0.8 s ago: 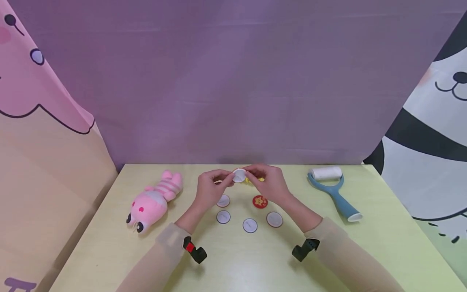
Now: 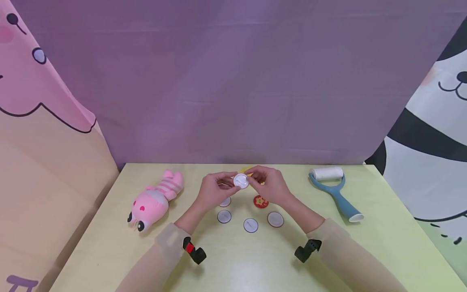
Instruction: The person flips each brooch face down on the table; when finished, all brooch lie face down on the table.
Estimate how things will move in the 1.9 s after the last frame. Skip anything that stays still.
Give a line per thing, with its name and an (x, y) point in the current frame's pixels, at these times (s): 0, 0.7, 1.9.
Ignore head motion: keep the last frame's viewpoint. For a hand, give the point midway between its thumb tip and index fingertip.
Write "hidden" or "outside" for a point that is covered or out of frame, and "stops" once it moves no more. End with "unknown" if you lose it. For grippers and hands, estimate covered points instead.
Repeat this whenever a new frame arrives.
orange round brooch with white back: (241, 181) (242, 187) (242, 199)
left hand: (248, 180) (249, 187) (249, 199)
right hand: (254, 177) (254, 186) (252, 199)

